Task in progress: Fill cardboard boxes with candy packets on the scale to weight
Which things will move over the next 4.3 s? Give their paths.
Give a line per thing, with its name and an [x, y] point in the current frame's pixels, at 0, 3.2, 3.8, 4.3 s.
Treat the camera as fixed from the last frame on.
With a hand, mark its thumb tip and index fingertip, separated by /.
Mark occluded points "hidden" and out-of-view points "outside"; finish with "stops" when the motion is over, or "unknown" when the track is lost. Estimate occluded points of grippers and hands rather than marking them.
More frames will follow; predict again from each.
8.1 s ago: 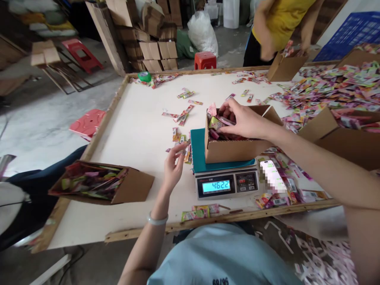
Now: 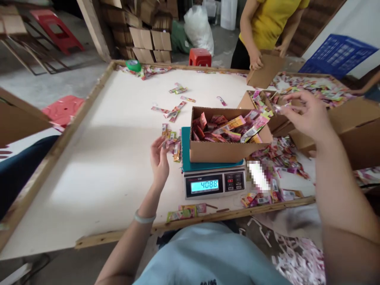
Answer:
handful of purple candy packets: hidden [283, 92] [199, 126] [224, 114]
left hand: [165, 145]/[163, 137] [169, 146]/[166, 130] [195, 162]/[182, 135] [182, 159]/[167, 133]

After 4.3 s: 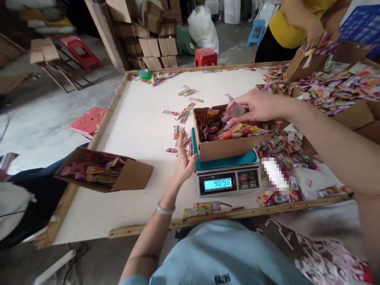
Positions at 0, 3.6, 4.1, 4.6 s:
open cardboard candy box: [230, 135] [189, 138] [119, 164] [120, 164]
left hand: [194, 157]/[179, 134] [169, 157]/[175, 146] [101, 175]/[105, 159] unknown
right hand: [220, 123]/[224, 119] [212, 121]/[210, 122] [116, 149]/[129, 150] [277, 82]/[278, 74]

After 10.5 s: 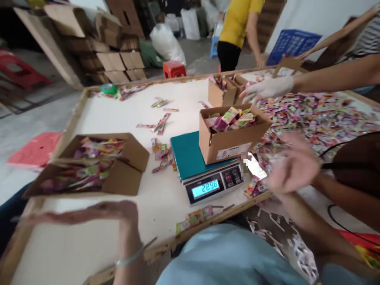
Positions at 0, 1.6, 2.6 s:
cardboard candy box with white label: [232, 133] [215, 132] [215, 133]
right hand: [274, 164]/[273, 158] [233, 143]/[238, 137] [243, 101]/[230, 107]

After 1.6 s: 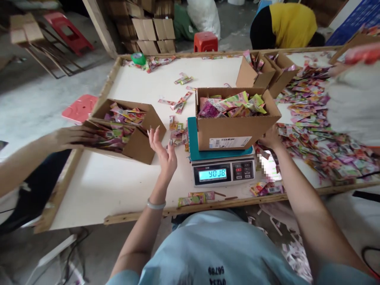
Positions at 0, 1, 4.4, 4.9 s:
cardboard candy box with white label: [235, 119] [236, 119] [117, 142] [117, 142]
open cardboard candy box: [254, 73] [254, 73] [104, 170] [102, 171]
left hand: [170, 143]/[158, 128] [182, 145]/[173, 131] [95, 184]/[105, 174] unknown
right hand: [252, 134]/[260, 129] [283, 83]/[261, 90] [143, 171]/[141, 148] unknown

